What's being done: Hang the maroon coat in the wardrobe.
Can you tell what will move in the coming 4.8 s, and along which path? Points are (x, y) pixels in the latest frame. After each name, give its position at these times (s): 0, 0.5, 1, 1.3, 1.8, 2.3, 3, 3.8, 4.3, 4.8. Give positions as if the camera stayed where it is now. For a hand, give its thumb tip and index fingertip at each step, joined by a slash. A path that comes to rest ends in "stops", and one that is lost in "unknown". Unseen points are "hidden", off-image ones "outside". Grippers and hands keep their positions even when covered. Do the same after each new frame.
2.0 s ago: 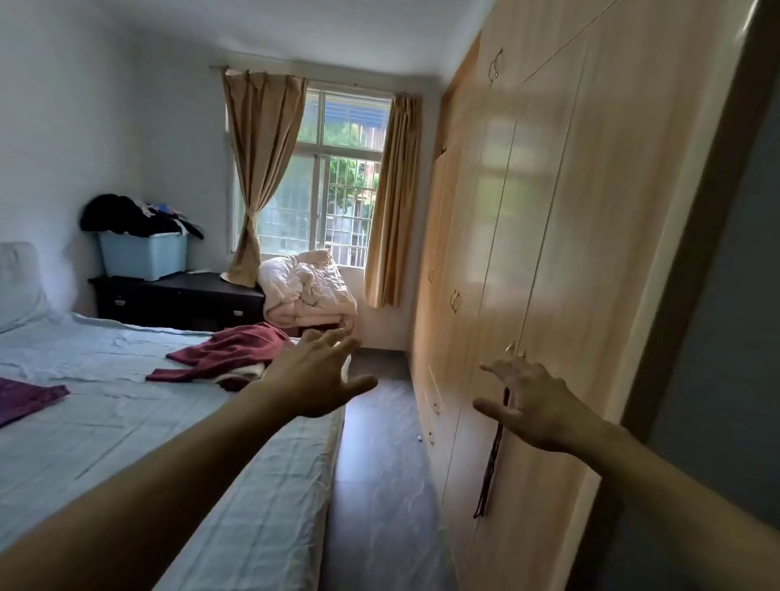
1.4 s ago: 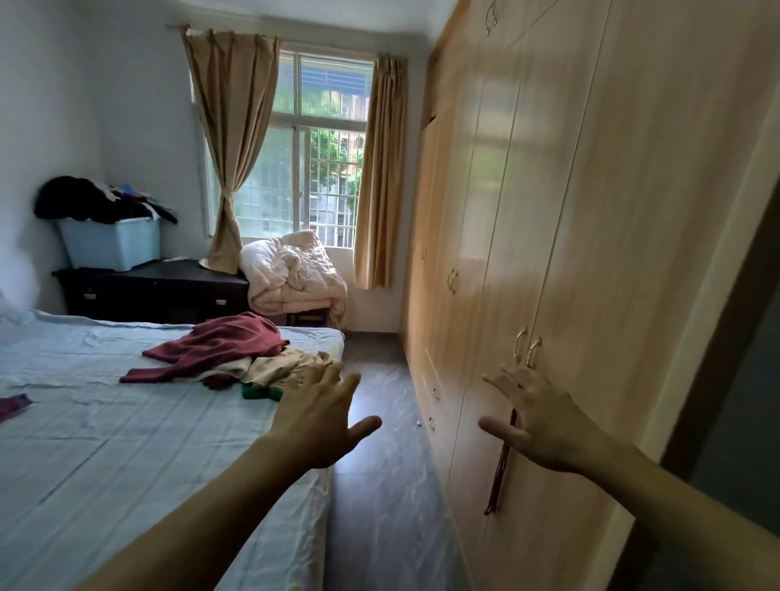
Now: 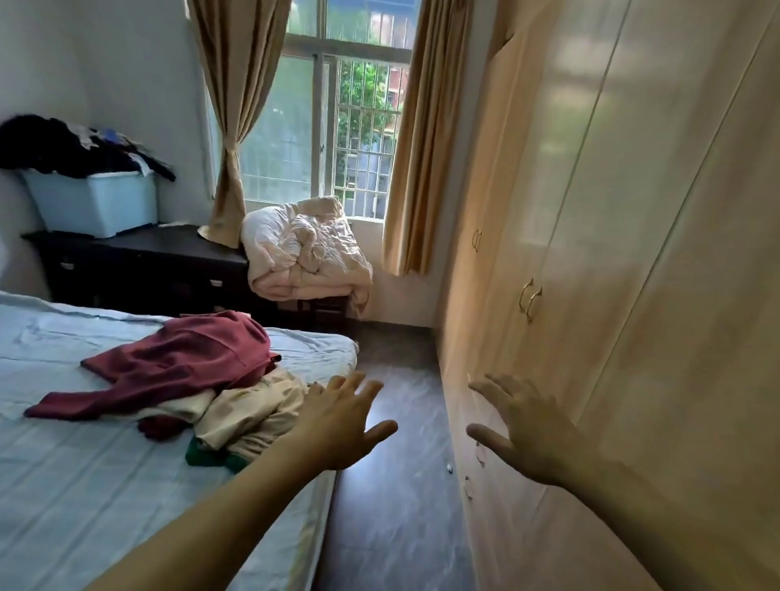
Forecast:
left hand: (394, 420)/(379, 380) (409, 337)/(396, 321) (395, 286)/(383, 279) (387, 271)/(378, 265) (375, 252)/(364, 249) (369, 243)/(358, 240) (318, 235)/(305, 236) (282, 249)/(275, 255) (262, 272)/(257, 281) (262, 299)/(262, 310)
right hand: (466, 425)/(471, 380) (438, 325)/(440, 305) (419, 281)/(421, 267) (408, 262)/(411, 254) (395, 246)/(394, 239) (384, 240)/(381, 233) (326, 229)/(319, 225) (283, 242)/(269, 242) (265, 263)/(251, 265) (255, 286)/(241, 293)

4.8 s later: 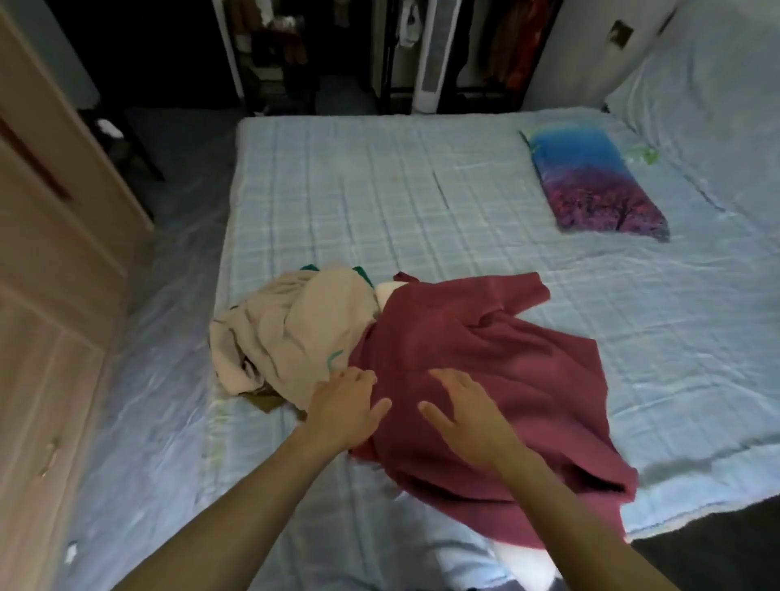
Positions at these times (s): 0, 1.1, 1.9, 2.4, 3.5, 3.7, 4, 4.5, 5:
maroon coat on teal hanger: (500, 384) (500, 384) (449, 388) (452, 390) (429, 365) (383, 444) outside hidden hidden
left hand: (389, 396)/(373, 378) (381, 416)/(356, 415) (384, 416)/(355, 407) (388, 407)/(370, 388) (301, 377)/(289, 327) (91, 466)/(52, 396) unknown
right hand: (422, 401)/(433, 365) (395, 331)/(369, 321) (389, 335)/(379, 326) (418, 320)/(409, 307) (457, 201)/(439, 186) (414, 179)/(395, 144) (203, 273)/(119, 195) unknown

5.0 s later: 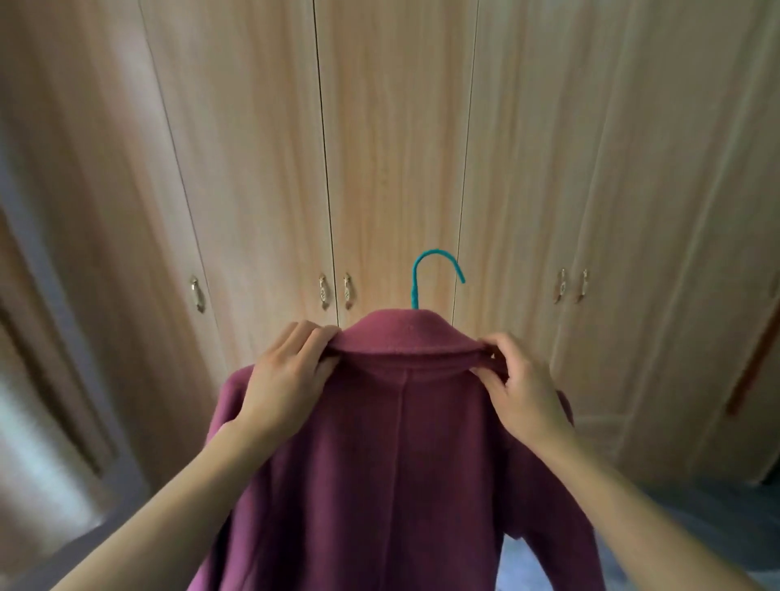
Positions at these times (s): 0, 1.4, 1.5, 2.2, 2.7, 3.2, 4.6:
maroon coat on teal hanger: (396, 475) (306, 308) (303, 318) (267, 303) (288, 299) (266, 313) (369, 320)
wooden wardrobe door, right-hinged: (396, 195) (396, 195) (396, 195) (396, 195) (382, 214) (372, 224) (471, 216)
left hand: (333, 353)/(332, 333) (264, 293)/(263, 286) (262, 293)/(261, 287) (252, 296)/(256, 289) (268, 296)/(271, 290) (272, 308)/(276, 302) (378, 301)/(383, 297)
right hand: (471, 365)/(475, 349) (341, 274)/(342, 272) (344, 265)/(342, 265) (327, 288)/(337, 270) (334, 288)/(346, 274) (334, 298)/(359, 292) (478, 337)/(512, 308)

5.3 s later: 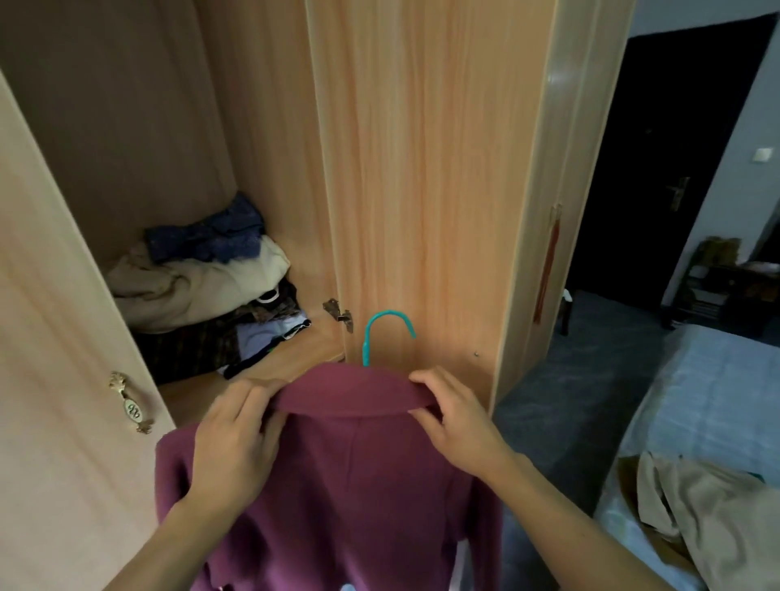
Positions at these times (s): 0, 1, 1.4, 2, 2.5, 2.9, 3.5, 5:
maroon coat on teal hanger: (345, 500) (266, 451) (278, 464) (357, 548) outside outside outside outside
wooden wardrobe door, left-hinged: (55, 366) outside outside outside outside hidden hidden hidden
left hand: (282, 407)/(283, 385) (134, 350)/(134, 301) (125, 365)/(131, 342) (73, 495)/(91, 411) outside outside unknown
right hand: (409, 407)/(407, 380) (326, 371)/(305, 340) (336, 378)/(321, 346) (364, 427)/(344, 398) (291, 503)/(262, 473) (161, 558)/(119, 540) outside (97, 429)/(49, 395)

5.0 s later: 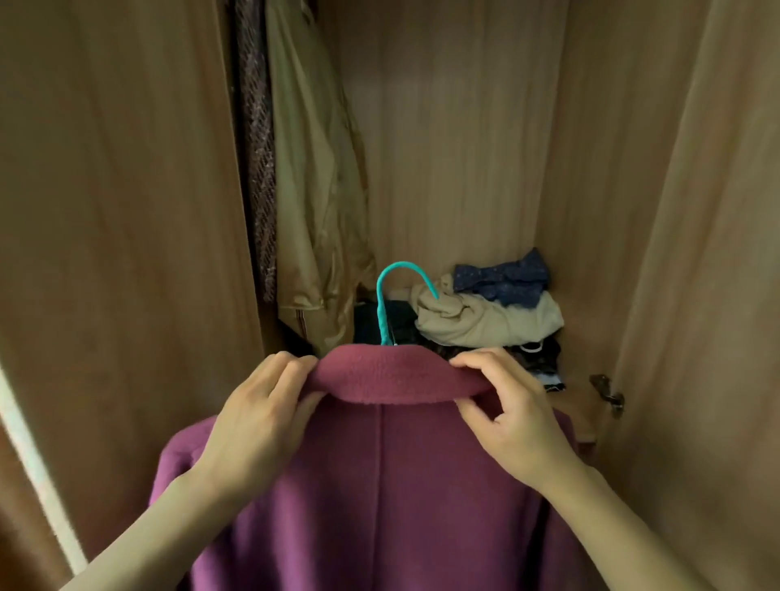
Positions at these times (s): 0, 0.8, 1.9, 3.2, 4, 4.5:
maroon coat on teal hanger: (378, 500) (419, 295) (355, 185) (271, 109) (265, 176) (265, 176)
left hand: (322, 388)/(315, 367) (390, 200)/(406, 173) (367, 94)/(369, 80) (296, 3)/outside (302, 132)/(296, 94) (304, 208)/(293, 175)
right hand: (454, 395)/(449, 363) (495, 203)/(499, 186) (416, 109)/(422, 96) (336, 31)/(334, 17) (311, 141)/(325, 108) (338, 191)/(342, 160)

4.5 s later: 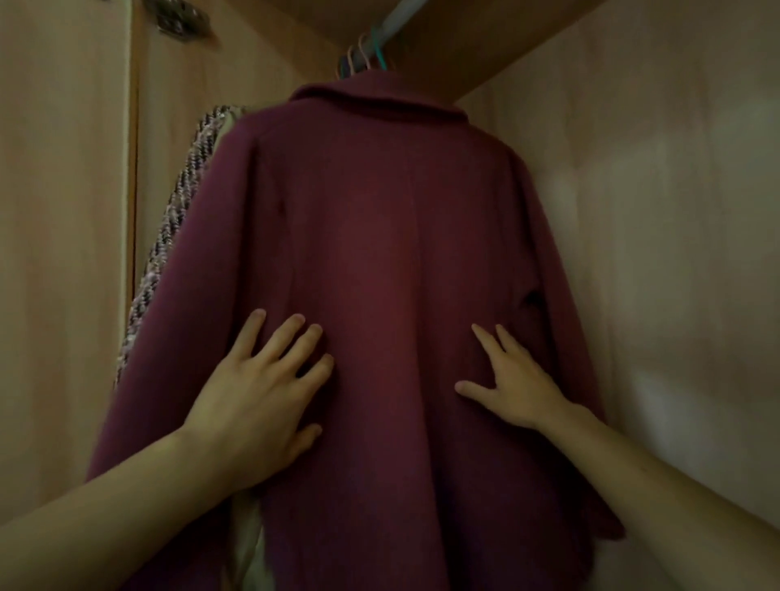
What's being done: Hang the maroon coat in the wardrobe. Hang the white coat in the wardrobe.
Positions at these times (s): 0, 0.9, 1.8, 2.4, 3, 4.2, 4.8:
left hand: (302, 447)/(306, 372) outside/(417, 467) unknown
right hand: (454, 385)/(476, 321) outside/(618, 525) unknown

